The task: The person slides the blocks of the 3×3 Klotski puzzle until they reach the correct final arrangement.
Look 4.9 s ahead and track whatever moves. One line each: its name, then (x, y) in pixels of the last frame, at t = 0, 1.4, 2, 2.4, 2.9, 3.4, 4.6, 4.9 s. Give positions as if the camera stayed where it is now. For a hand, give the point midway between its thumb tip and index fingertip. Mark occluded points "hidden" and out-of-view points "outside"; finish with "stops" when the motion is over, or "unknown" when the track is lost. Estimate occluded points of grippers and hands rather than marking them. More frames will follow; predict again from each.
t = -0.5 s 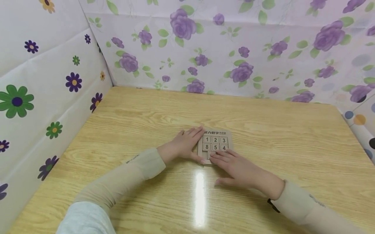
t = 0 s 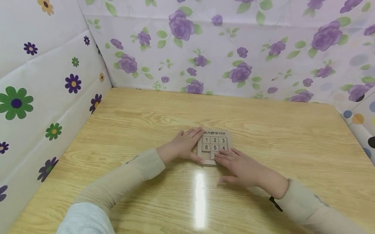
wooden number 4 tile: (223, 148) (223, 148) (223, 148) (223, 148) (223, 148) (215, 147) stops
wooden number 5 tile: (215, 148) (215, 148) (208, 147) stops
wooden number 6 tile: hidden hidden hidden hidden (224, 156) hidden (223, 148) (223, 148)
wooden number 8 tile: (206, 148) (206, 155) stops
right hand: (214, 166) (207, 164) (206, 161) (207, 161) (217, 159) (211, 160) (216, 162) (213, 167)

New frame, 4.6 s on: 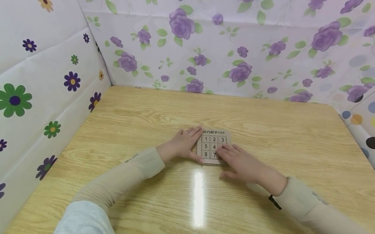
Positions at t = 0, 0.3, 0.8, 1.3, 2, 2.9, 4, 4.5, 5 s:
wooden number 4 tile: (214, 147) (214, 147) (214, 147) (214, 147) (214, 147) (214, 147) (206, 146) stops
wooden number 5 tile: (206, 146) (206, 146) (206, 146) (206, 146) (206, 146) (205, 154) stops
wooden number 7 tile: (214, 155) (215, 155) (223, 156) hidden hidden hidden hidden (223, 156) (223, 156)
wooden number 8 tile: (206, 154) (206, 154) (206, 154) (206, 155) (215, 155) hidden (214, 155) stops
right hand: (216, 161) (212, 166) (221, 165) (205, 166) (212, 163) (206, 165) (206, 159) (219, 156) (220, 157)

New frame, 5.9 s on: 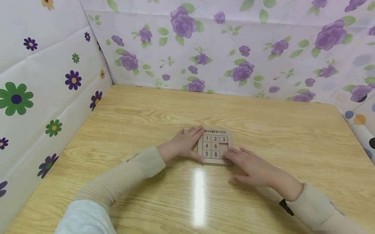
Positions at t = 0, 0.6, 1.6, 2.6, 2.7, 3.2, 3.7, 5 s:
wooden number 5 tile: (207, 154) (207, 154) (207, 154) (207, 154) (209, 154) (215, 155) (216, 155) (210, 154)
wooden number 6 tile: (216, 146) (216, 146) (225, 147) stops
wooden number 8 tile: (216, 155) (216, 155) (216, 155) (216, 146) stops
right hand: (223, 164) (217, 159) (217, 167) (208, 167) (209, 167) (216, 167) (219, 165) (210, 168)

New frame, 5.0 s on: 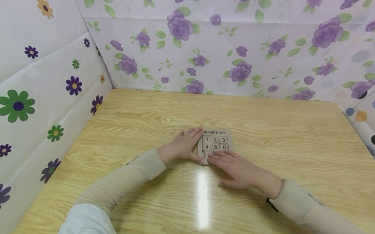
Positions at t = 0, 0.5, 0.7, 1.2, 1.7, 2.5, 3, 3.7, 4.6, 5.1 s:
wooden number 4 tile: (207, 147) (207, 147) (207, 147) (207, 147) (206, 147) (206, 155) stops
wooden number 5 tile: (209, 155) (213, 155) (213, 155) (215, 155) (215, 156) (215, 156) (215, 156) hidden hidden (215, 148)
wooden number 8 tile: (216, 147) (216, 147) (216, 147) (216, 147) (216, 147) (216, 147) (215, 148) (207, 147) stops
right hand: (210, 169) (215, 168) (214, 168) (214, 167) (209, 155) (209, 167) (216, 157) (207, 156) unknown

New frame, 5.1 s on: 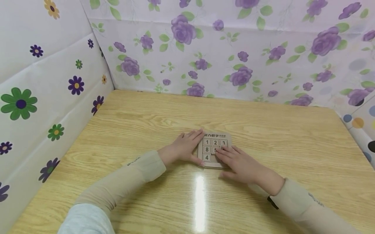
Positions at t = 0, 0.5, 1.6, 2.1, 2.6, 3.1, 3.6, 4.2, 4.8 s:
wooden number 5 tile: (216, 150) (215, 150) (215, 150) (215, 150) (215, 150) (216, 150) (224, 151) hidden hidden
wooden number 6 tile: (224, 150) (224, 150) (223, 151) (224, 155) (223, 158) stops
wooden number 7 tile: hidden (224, 158) (215, 158) stops
wooden number 8 tile: (207, 150) (207, 150) (207, 150) (207, 150) (207, 150) (207, 150) (207, 150) (207, 150) (215, 150)
right hand: (214, 162) (221, 166) (218, 161) (220, 165) (218, 165) (212, 161) (219, 161) (203, 160) (211, 161)

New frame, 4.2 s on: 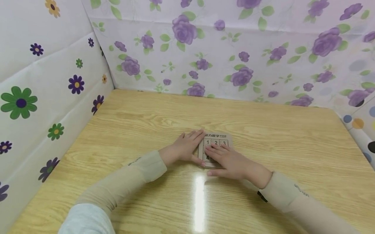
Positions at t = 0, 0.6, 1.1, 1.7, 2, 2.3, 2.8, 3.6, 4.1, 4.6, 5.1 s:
wooden number 4 tile: (207, 158) (207, 158) (207, 154) (207, 150) stops
wooden number 7 tile: (216, 158) (216, 158) (216, 158) (216, 158) (216, 158) (216, 158) (211, 158) (207, 158) stops
wooden number 8 tile: (208, 150) (216, 150) (216, 150) (216, 150) (216, 150) (216, 150) (216, 150) (216, 150) (216, 152) (216, 158) (216, 158)
right hand: (204, 160) (212, 162) unknown

